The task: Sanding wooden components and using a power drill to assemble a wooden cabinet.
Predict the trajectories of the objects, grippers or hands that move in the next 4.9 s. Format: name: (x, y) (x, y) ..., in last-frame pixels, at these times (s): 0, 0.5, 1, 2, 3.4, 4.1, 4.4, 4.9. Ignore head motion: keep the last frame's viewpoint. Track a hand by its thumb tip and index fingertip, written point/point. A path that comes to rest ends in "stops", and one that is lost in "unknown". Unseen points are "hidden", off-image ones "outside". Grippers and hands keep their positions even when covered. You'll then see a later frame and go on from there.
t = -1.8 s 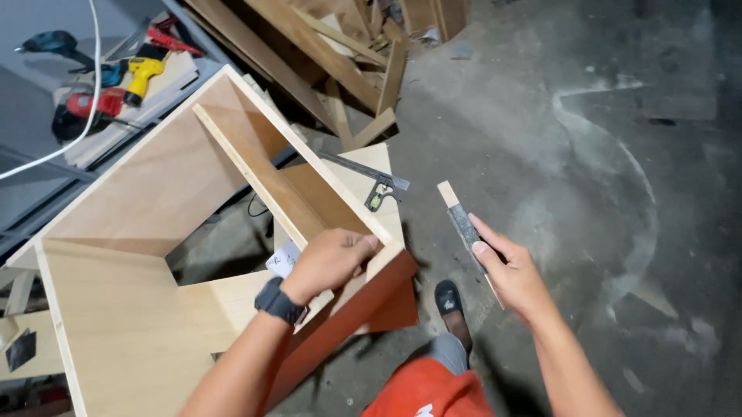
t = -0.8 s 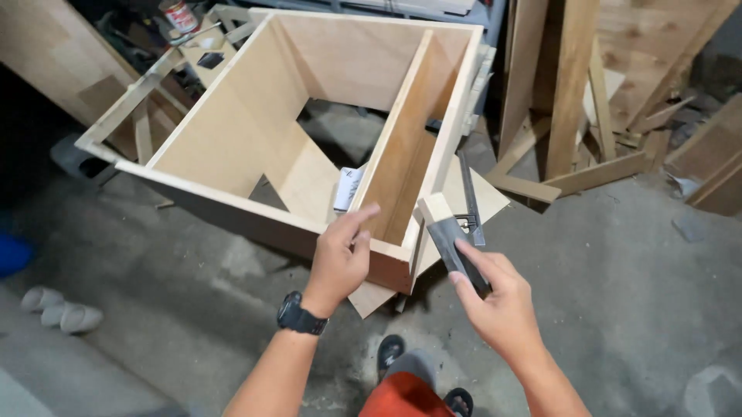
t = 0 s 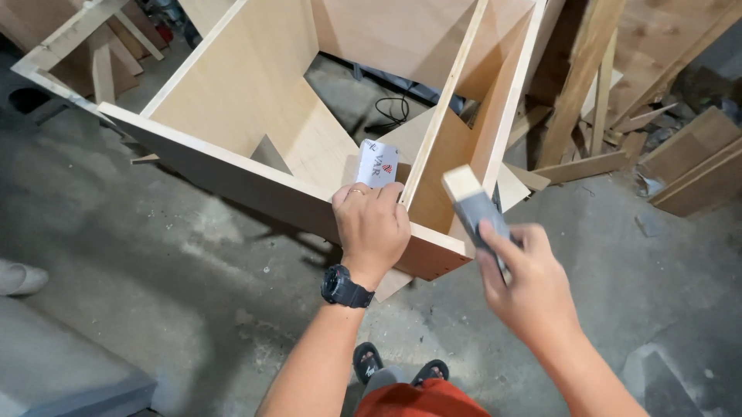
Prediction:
wooden sanding block wrapped in gray sandpaper: (485, 224) (480, 215) (493, 245) (539, 231) (492, 244) (493, 247) (495, 248) (482, 206)
right hand: (483, 255)/(481, 230) (479, 244)/(479, 219) (495, 287)/(492, 251) (562, 240)/(537, 216) (492, 268)/(493, 244) (488, 277)/(490, 254) (483, 238)/(485, 219) (477, 225)/(478, 206)

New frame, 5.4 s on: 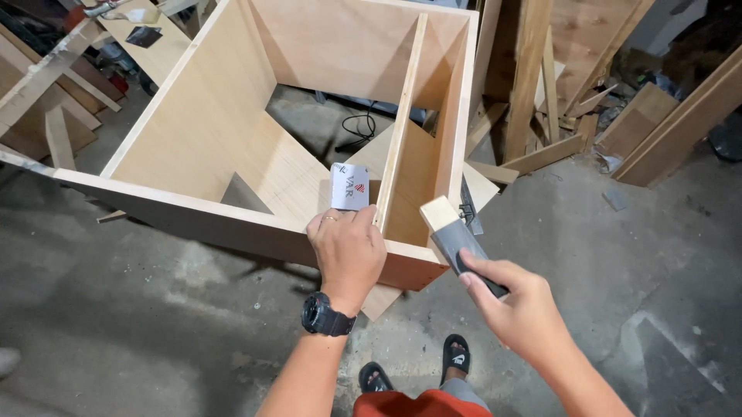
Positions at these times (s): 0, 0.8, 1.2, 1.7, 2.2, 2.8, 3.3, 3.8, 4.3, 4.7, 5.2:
wooden sanding block wrapped in gray sandpaper: (464, 253) (452, 205) (456, 187) (462, 237) (450, 206) (453, 206) (460, 234) (459, 205) (459, 181) (456, 172) (461, 203)
right hand: (468, 280)/(463, 257) (452, 226)/(450, 214) (454, 202)/(451, 186) (465, 267)/(459, 245) (449, 228)/(445, 211) (453, 227)/(452, 213) (458, 257)/(457, 241) (460, 225)/(458, 211) (459, 196)/(457, 182) (455, 183)/(454, 170) (462, 218)/(458, 205)

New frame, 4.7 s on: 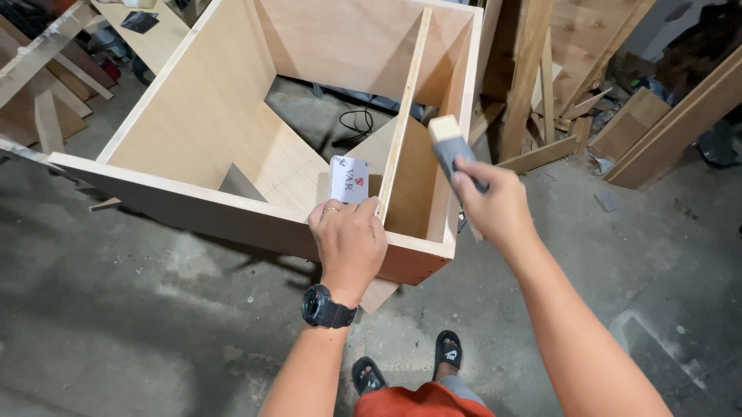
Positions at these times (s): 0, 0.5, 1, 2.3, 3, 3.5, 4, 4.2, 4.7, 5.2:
wooden sanding block wrapped in gray sandpaper: (459, 166) (464, 196) (498, 168) (450, 214) (436, 225) (422, 232) (429, 230) (433, 225) (431, 225) (434, 237)
left hand: (365, 215)/(377, 205) (366, 217)/(377, 208) (371, 214)/(372, 182) (386, 231)/(392, 220) (386, 251)/(396, 229) (387, 249)/(393, 224) (387, 252)/(391, 225) (386, 250)/(392, 226) (388, 254)/(394, 224) (392, 252)/(394, 221)
right hand: (458, 177)/(456, 164) (464, 211)/(461, 198) (498, 175)/(501, 159) (461, 218)/(453, 203) (449, 214)/(451, 213) (435, 206)/(437, 218) (436, 207)/(435, 209) (440, 207)/(438, 202) (437, 204)/(438, 197) (432, 218)/(430, 216)

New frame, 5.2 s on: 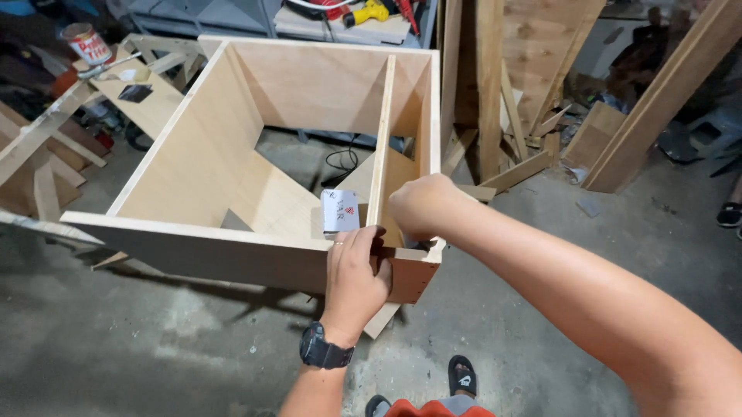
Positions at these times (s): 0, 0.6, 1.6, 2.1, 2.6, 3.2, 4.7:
wooden sanding block wrapped in gray sandpaper: (420, 243) (497, 260) (501, 287) (520, 310) (534, 285) (546, 254) (561, 199)
left hand: (384, 263)/(382, 233) (447, 259)/(432, 228) (439, 284)/(431, 245) (447, 260)/(432, 239) (466, 261)/(463, 264) (519, 302)/(510, 287) (552, 206)/(549, 207)
right hand: (416, 225)/(413, 225) (516, 271)/(518, 246) (517, 300)/(513, 278) (534, 323)/(526, 302) (546, 297)/(533, 280) (555, 257)/(535, 246) (575, 227)/(556, 219)

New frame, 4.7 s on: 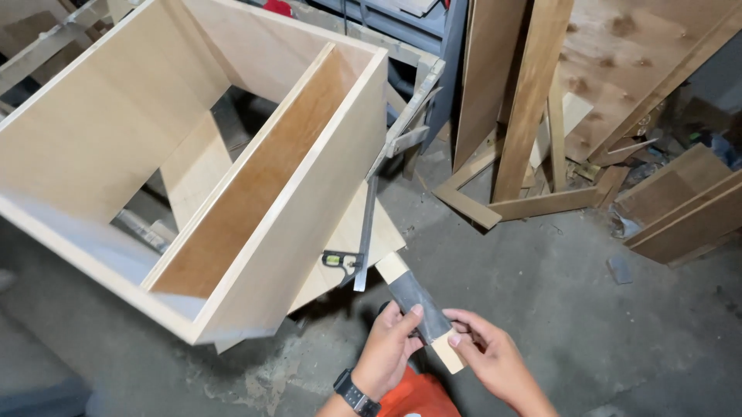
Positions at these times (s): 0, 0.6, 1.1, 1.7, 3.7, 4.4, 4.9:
wooden sanding block wrapped in gray sandpaper: (419, 308) (445, 172) (449, 49) (436, 47) outside stops
yellow cordless drill: outside outside outside outside outside (390, 38) (381, 46)
left hand: (420, 307)/(424, 304) (445, 186)/(450, 185) (444, 142)/(440, 145) (465, 46)/(454, 56) (410, 8)/(413, 15) (378, 17)/(346, 41) (370, 14)/(347, 32)
right hand: (452, 337)/(443, 316) (455, 213)/(447, 203) (455, 75)/(451, 72) (450, 67)/(451, 65) outside (398, 31)/(392, 49) (389, 41)/(384, 57)

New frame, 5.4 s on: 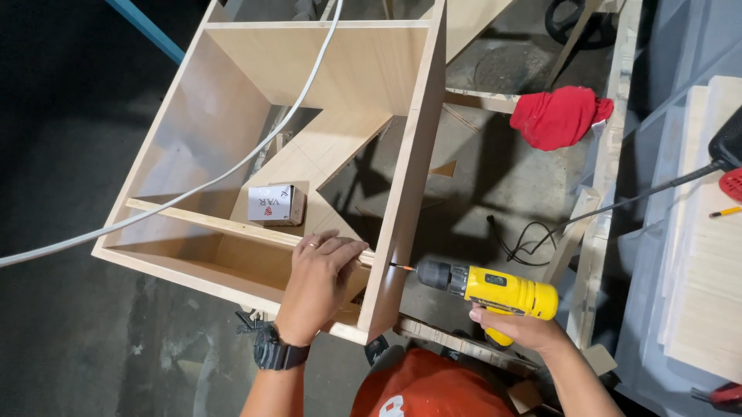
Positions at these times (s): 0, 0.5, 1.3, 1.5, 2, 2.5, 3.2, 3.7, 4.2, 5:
yellow cordless drill: (502, 294) (505, 292) (521, 294) (526, 295) (536, 302) (708, 263) outside (701, 248) hidden hidden
small black screw: (393, 264) (393, 264) (410, 269) (414, 269) (417, 270) (431, 286) (458, 318) (418, 281) (418, 261) (419, 257)
left hand: (356, 259)/(368, 247) (355, 259)/(368, 248) (394, 264)/(410, 264) (393, 267)/(409, 267) (398, 270)/(410, 273) (484, 324)/(484, 309) (457, 325)/(463, 316) (416, 282)/(416, 280) (361, 269)/(368, 260) (344, 266)/(360, 264)
right hand: (476, 314)/(476, 305) (475, 318)/(480, 314) (491, 321)/(490, 314) (495, 322)/(492, 313) (499, 326)/(494, 312) (659, 275)/(673, 281) (709, 260)/outside (421, 297)/(418, 269) (416, 271)/(410, 263) (420, 264)/(413, 259)

